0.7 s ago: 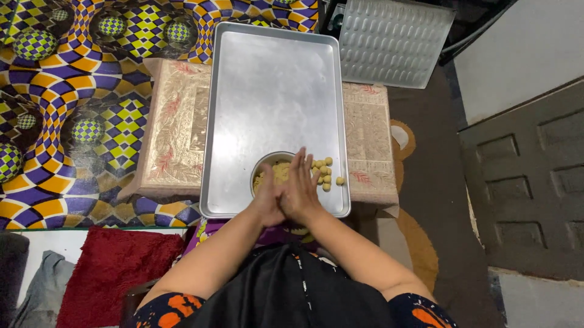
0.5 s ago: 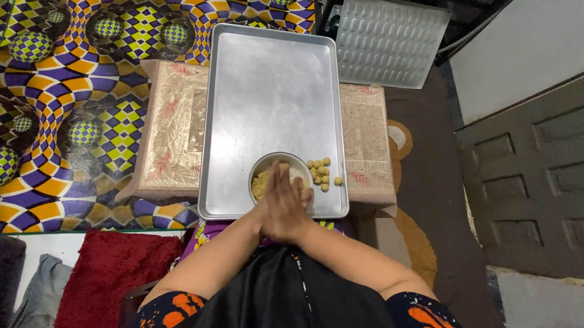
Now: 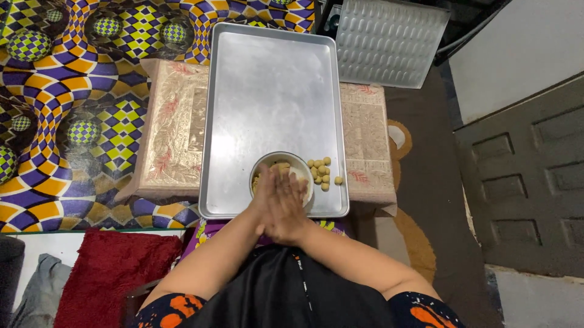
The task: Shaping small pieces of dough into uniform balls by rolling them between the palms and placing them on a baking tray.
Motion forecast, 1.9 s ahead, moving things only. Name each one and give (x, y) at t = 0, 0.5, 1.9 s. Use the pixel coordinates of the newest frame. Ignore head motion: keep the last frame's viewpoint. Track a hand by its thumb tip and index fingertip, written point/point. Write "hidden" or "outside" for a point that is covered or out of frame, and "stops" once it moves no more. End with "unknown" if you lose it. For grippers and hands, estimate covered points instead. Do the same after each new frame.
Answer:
left hand: (261, 198)/(276, 168) (253, 164)/(286, 164) (252, 161)/(300, 168)
right hand: (271, 201)/(286, 163) (260, 219)/(280, 171) (268, 211)/(289, 167)

